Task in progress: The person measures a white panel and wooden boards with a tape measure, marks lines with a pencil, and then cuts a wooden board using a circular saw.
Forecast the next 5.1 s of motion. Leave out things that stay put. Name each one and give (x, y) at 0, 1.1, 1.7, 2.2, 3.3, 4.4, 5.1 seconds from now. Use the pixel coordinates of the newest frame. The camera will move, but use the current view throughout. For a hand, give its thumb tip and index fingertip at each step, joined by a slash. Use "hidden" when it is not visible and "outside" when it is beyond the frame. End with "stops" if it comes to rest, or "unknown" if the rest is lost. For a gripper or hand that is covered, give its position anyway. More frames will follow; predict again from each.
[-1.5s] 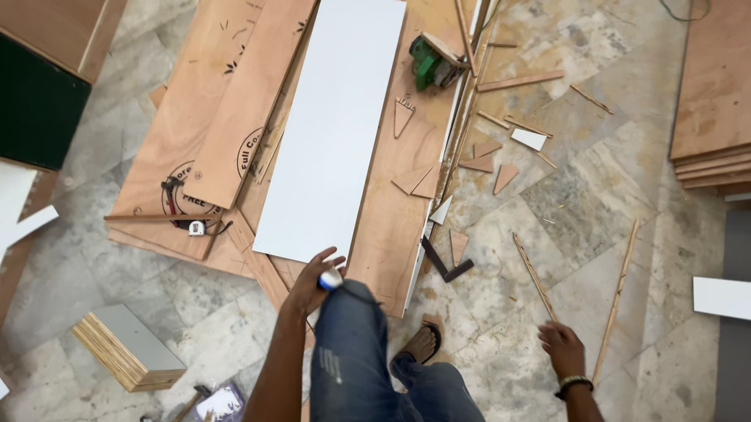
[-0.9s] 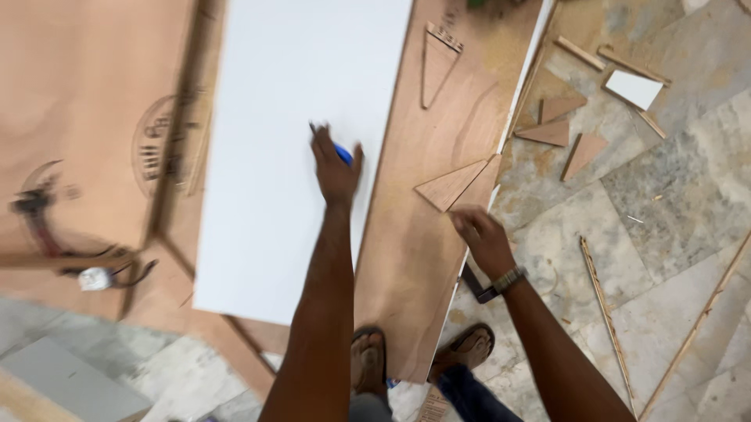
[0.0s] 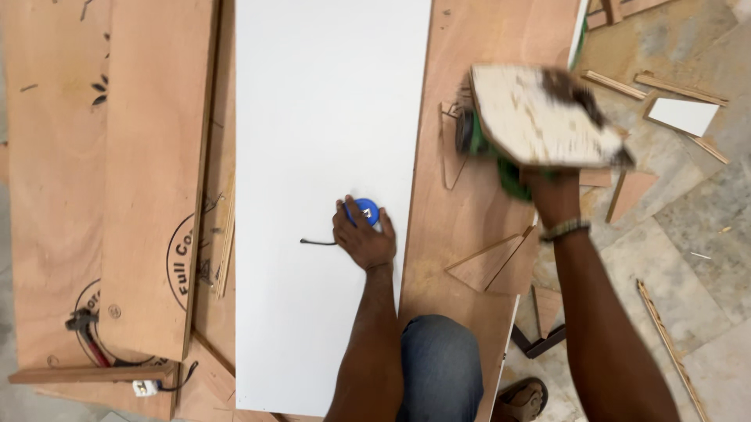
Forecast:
blue tape measure: (364, 212) (235, 363) (246, 297) (292, 307) (314, 315) (340, 358) (339, 356)
green circular saw: (537, 127) (515, 214) stops
long white panel: (323, 188) (325, 262) (328, 227) (323, 289) (300, 383) stops
left hand: (381, 209)/(346, 196) (250, 356)/(220, 359) (262, 288)/(229, 292) (309, 302)/(275, 297) (319, 316)/(295, 304) (351, 357)/(345, 362) (353, 356)/(348, 358)
right hand: (525, 175)/(532, 157) (383, 330)/(394, 316) (393, 273)/(399, 271) (399, 267)/(408, 266) (412, 315)/(414, 310) (415, 355)/(416, 359) (422, 354)/(421, 359)

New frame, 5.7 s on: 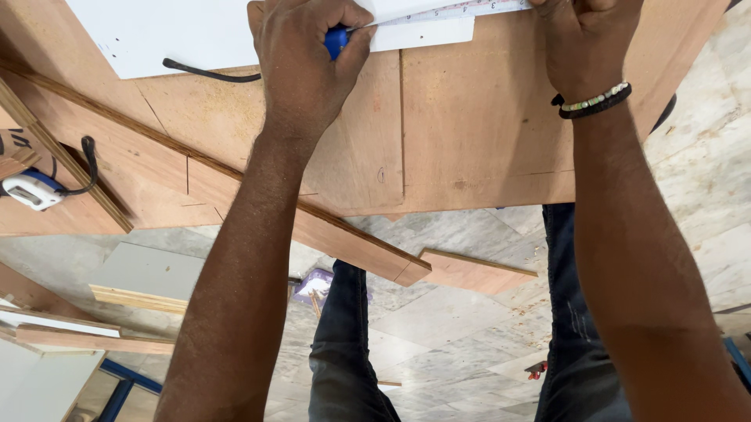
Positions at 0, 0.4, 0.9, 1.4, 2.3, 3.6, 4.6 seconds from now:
blue tape measure: (336, 42) (333, 44) (333, 38) (460, 140) hidden hidden hidden
left hand: (367, 28)/(362, 31) (367, 28)/(355, 32) (368, 19)/(357, 19) (412, 26)/(438, 54) unknown
right hand: outside/(548, 12) outside/(547, 6) (667, 95)/(659, 96) unknown

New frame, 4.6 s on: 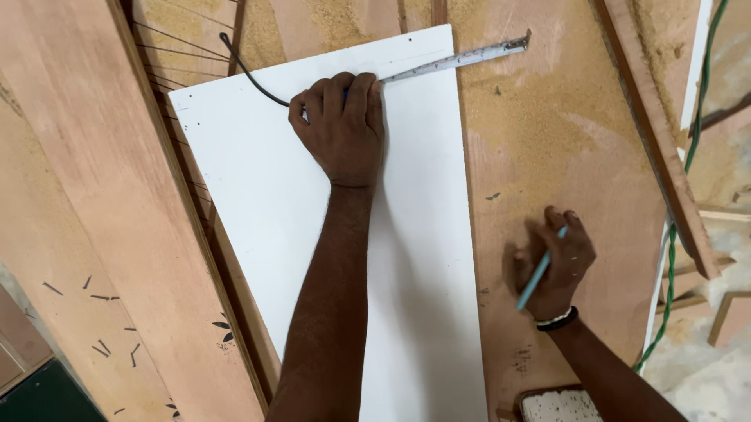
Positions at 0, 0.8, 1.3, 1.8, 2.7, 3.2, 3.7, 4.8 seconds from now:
light blue pencil: (540, 271) (577, 53) (541, 36) (526, 50) (522, 54) (519, 55) (551, 115) (466, 143)
right hand: (519, 245)/(538, 223) (516, 49)/(518, 54) (493, 48)/(493, 47) (482, 52)/(480, 63) (480, 55)/(476, 63) (478, 55)/(479, 71) (511, 112)/(512, 119) (437, 111)/(443, 111)

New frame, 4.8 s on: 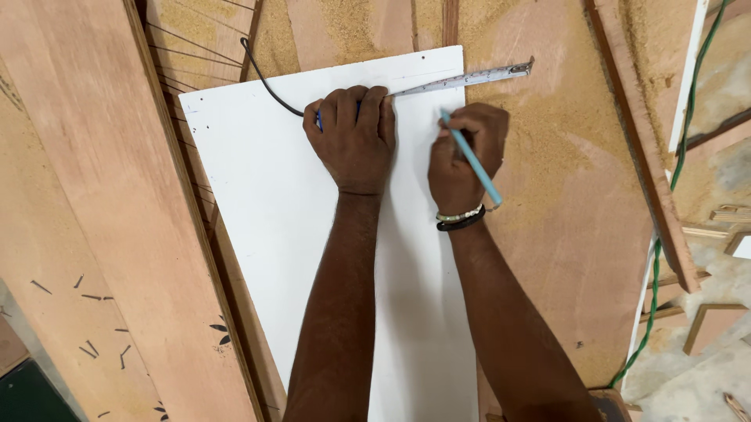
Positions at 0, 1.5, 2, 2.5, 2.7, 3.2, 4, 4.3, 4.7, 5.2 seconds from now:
blue tape measure: (344, 113) (343, 112) (343, 111) (343, 113) (343, 113) (346, 112) (350, 110) (354, 112) (353, 109) (356, 104)
light blue pencil: (472, 158) (498, 130) (487, 130) (482, 129) (495, 132) (486, 143) (429, 197) (423, 200) (425, 198) (495, 154)
right hand: (444, 126)/(451, 128) (476, 111)/(483, 102) (462, 113)/(468, 107) (456, 108)/(461, 106) (474, 111)/(479, 106) (463, 121)/(463, 121) (417, 169)/(411, 161) (414, 177)/(411, 163) (416, 178)/(410, 167) (464, 126)/(462, 131)

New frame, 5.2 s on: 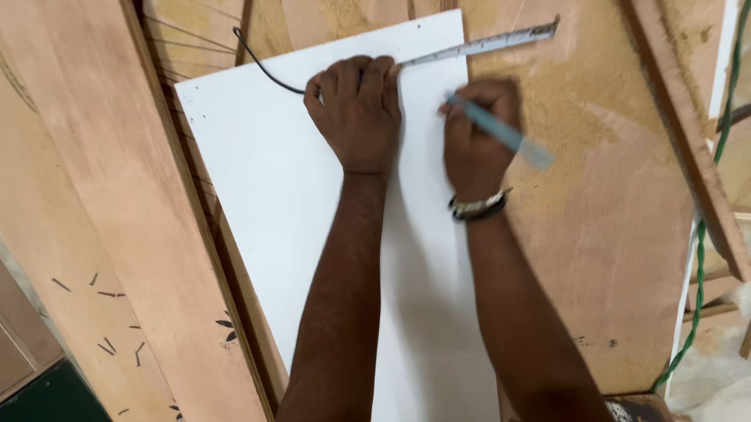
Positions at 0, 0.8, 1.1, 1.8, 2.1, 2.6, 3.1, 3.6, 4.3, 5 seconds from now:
light blue pencil: (499, 129) (491, 93) (489, 92) (488, 91) (489, 92) (496, 131) (493, 90) (487, 88) (485, 93) (542, 212)
right hand: (464, 101)/(461, 106) (462, 77)/(459, 72) (461, 77)/(458, 72) (461, 76)/(457, 71) (462, 77)/(460, 72) (458, 95)/(465, 101) (454, 73)/(460, 70) (451, 77)/(456, 72) (451, 80)/(454, 76) (537, 168)/(530, 164)

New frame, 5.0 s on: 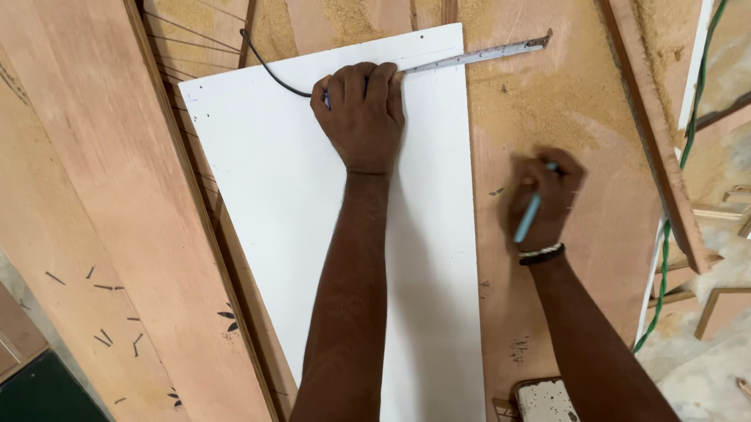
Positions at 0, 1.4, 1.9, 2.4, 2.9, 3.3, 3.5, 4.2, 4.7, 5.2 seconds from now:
light blue pencil: (532, 209) (494, 201) (506, 195) (500, 109) (490, 104) (480, 118) (460, 141) (462, 133) (494, 120) (483, 110)
right hand: (529, 168)/(522, 164) (498, 167)/(505, 161) (500, 164)/(512, 155) (475, 84)/(483, 79) (465, 83)/(470, 79) (460, 87)/(465, 89) (437, 109)/(445, 113) (450, 116)/(450, 102) (470, 91)/(474, 90) (461, 82)/(474, 84)

